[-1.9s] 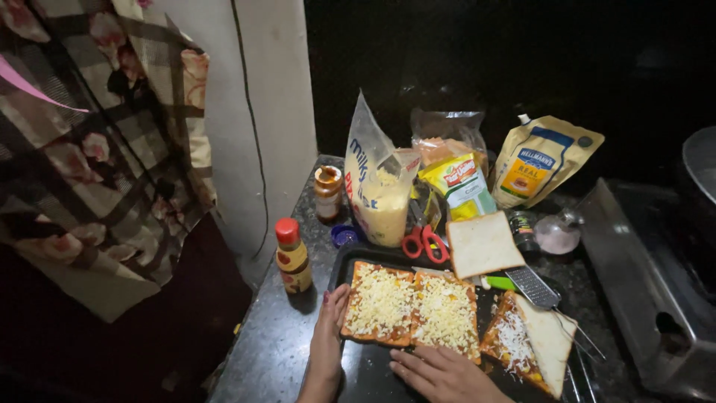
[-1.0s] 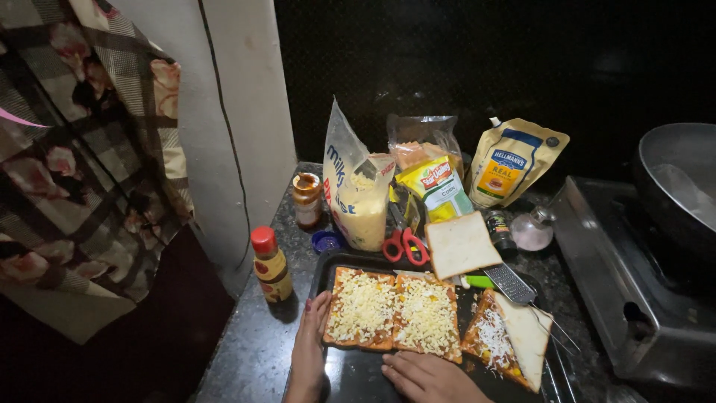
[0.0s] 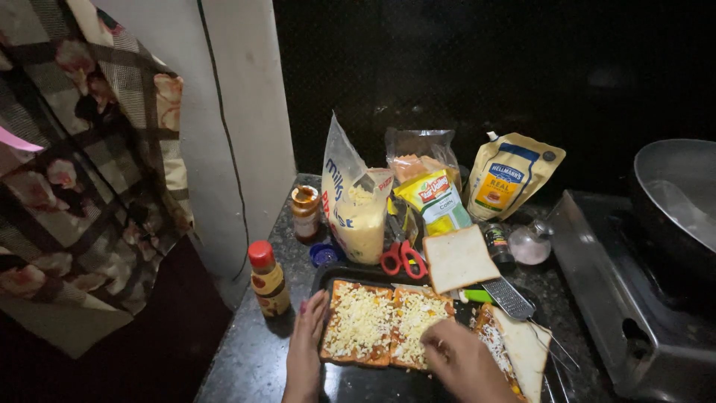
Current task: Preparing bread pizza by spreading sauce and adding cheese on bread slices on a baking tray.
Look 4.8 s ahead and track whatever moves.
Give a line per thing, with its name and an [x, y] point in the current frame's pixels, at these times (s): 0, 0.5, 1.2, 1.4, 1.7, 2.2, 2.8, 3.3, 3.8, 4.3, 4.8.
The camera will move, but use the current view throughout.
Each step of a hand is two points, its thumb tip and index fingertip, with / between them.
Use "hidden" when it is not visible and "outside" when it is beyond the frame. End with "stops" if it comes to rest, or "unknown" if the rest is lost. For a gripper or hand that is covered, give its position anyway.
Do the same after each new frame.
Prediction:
plastic bag of shredded cheese: [356, 207] [356, 207] [356, 207] [356, 207] [356, 207] [356, 207] [351, 182] [350, 185] [351, 196] [346, 198] [348, 203]
left hand: [299, 306]/[322, 295] [391, 317]/[385, 290] [381, 298]/[383, 291] [383, 296]/[386, 290] [380, 284]/[383, 276] [366, 277]/[370, 265] [358, 185]/[351, 189] [343, 177]/[331, 181] [336, 178]/[326, 188] [326, 191]/[310, 194] [325, 191]/[315, 192]
right hand: [428, 351]/[425, 342] [417, 304]/[416, 296] [399, 299]/[389, 288] [401, 298]/[390, 287] [419, 289]/[412, 285] [418, 307]/[416, 301] [384, 177]/[380, 154] [353, 175]/[363, 161] [339, 206]/[335, 200] [350, 221]/[357, 218] [353, 230]/[351, 229]

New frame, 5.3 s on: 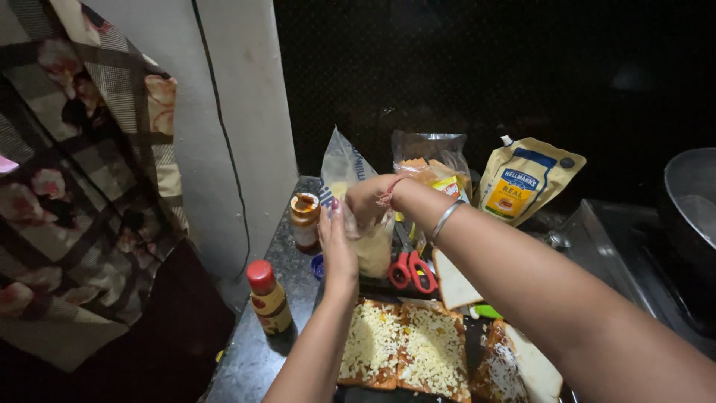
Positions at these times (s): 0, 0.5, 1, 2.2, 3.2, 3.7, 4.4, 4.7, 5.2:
left hand: [334, 208]/[327, 202] [337, 230]/[352, 245] [421, 291]/[442, 295] [491, 315]/[520, 318] [485, 310]/[490, 310] [485, 318]/[494, 319] [447, 300]/[463, 309] [458, 307]/[465, 316] [479, 321]/[491, 334]
right hand: [365, 229]/[363, 225] [362, 223]/[363, 214] [487, 302]/[480, 298] [532, 369]/[522, 355] [525, 353]/[518, 342] [534, 376]/[523, 363] outside outside outside/[532, 397]

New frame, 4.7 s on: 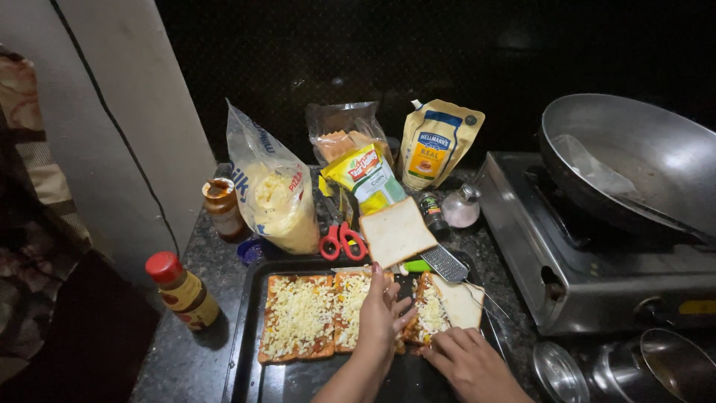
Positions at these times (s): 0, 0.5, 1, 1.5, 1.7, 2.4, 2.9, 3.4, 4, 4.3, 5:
plastic bag of shredded cheese: [274, 191] [274, 191] [274, 191] [259, 183] [263, 184] [267, 183] [273, 184] [270, 182] [274, 186] stops
left hand: [374, 272]/[386, 280] [395, 281]/[410, 291] [336, 249]/[361, 248] [223, 181]/[234, 175] [214, 181]/[216, 170] [227, 178]/[235, 170] [243, 184]/[246, 179] [243, 194]/[251, 190] [247, 198]/[245, 200] [245, 202]/[241, 200] [292, 228]/[294, 233]
right hand: [442, 371]/[427, 348] [442, 352]/[442, 337] [420, 276]/[415, 259] [258, 168]/[249, 156] [248, 171]/[244, 164] [280, 194]/[275, 194] [287, 202]/[273, 199] [285, 206]/[261, 198] [299, 204]/[278, 200] [284, 187]/[276, 181] [418, 308]/[414, 297]

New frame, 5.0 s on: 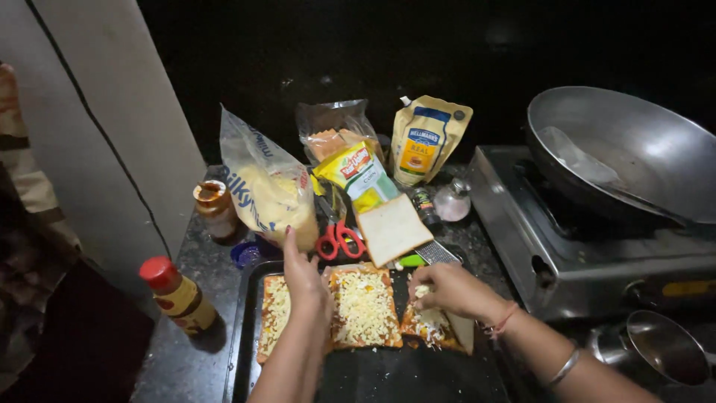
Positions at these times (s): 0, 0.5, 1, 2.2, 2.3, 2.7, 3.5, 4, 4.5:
left hand: [290, 234]/[291, 238] [396, 279]/[416, 276] [404, 287]/[420, 280] [403, 251]/[416, 263] [400, 250]/[415, 264] [308, 256]/[332, 256] [213, 300]/[238, 292] stops
right hand: [419, 308]/[414, 298] [430, 325]/[426, 309] [449, 324]/[448, 315] [430, 278]/[430, 277] [430, 275]/[429, 274] [422, 282]/[412, 284] [328, 294]/[323, 292] [272, 298]/[264, 297] [281, 271]/[279, 270]

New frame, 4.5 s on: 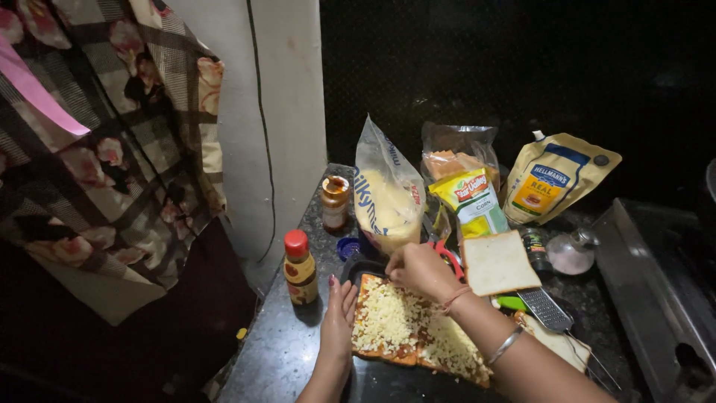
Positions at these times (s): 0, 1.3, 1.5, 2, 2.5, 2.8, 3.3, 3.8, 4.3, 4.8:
plain white bread slice: [499, 263] [499, 263] [499, 263] [499, 263] [499, 263] [499, 263] [499, 263] [499, 263] [494, 266] [513, 239]
left hand: [330, 283]/[348, 284] [332, 271]/[359, 262] [326, 257]/[361, 253] [364, 246]/[389, 236] [346, 244]/[376, 235] [347, 251]/[373, 243] [416, 281]/[413, 248] [459, 167]/[473, 176] [471, 234]/[471, 246] [517, 230]/[510, 216]
right hand: [395, 275]/[392, 274] [405, 307]/[397, 287] [410, 300]/[403, 285] [418, 308]/[412, 295] [471, 294]/[473, 288] [452, 306]/[449, 293] [452, 304]/[453, 301] [512, 221]/[528, 198] [509, 251]/[525, 232] [532, 207]/[518, 189]

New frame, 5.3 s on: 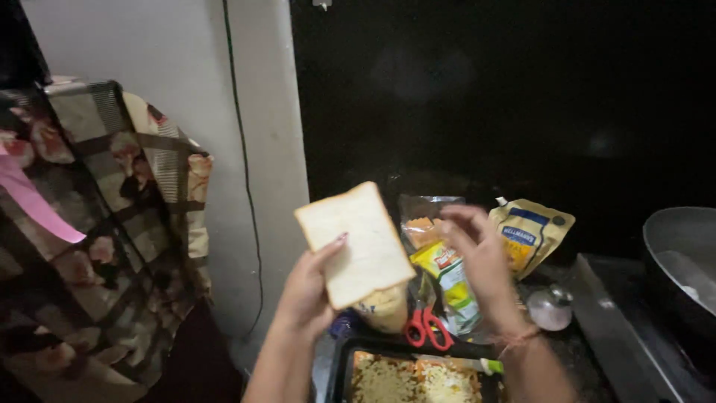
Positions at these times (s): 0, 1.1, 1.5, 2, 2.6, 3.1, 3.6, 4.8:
plain white bread slice: [355, 245] [308, 273] [444, 316] [478, 344] [481, 328] [528, 320] stops
ketchup bottle with yellow label: hidden [401, 342] [519, 350] [610, 343] [575, 341] [513, 339] [488, 338] [467, 316]
red bottle cap: hidden [452, 283] [595, 294] [703, 294] [644, 294] [587, 290] [572, 304] hidden
left hand: [344, 240]/[351, 237] [306, 286]/[323, 266] [433, 316]/[439, 302] [469, 333]/[466, 320] [454, 305]/[440, 289] [489, 321]/[511, 343] [476, 326]/[490, 342] [446, 310]/[466, 328]
right hand: [434, 236]/[436, 218] [406, 290]/[420, 288] [546, 291]/[562, 301] [652, 289]/[683, 289] [611, 291]/[634, 295] [573, 272]/[591, 293] [573, 319]/[555, 311] [536, 323]/[539, 318]

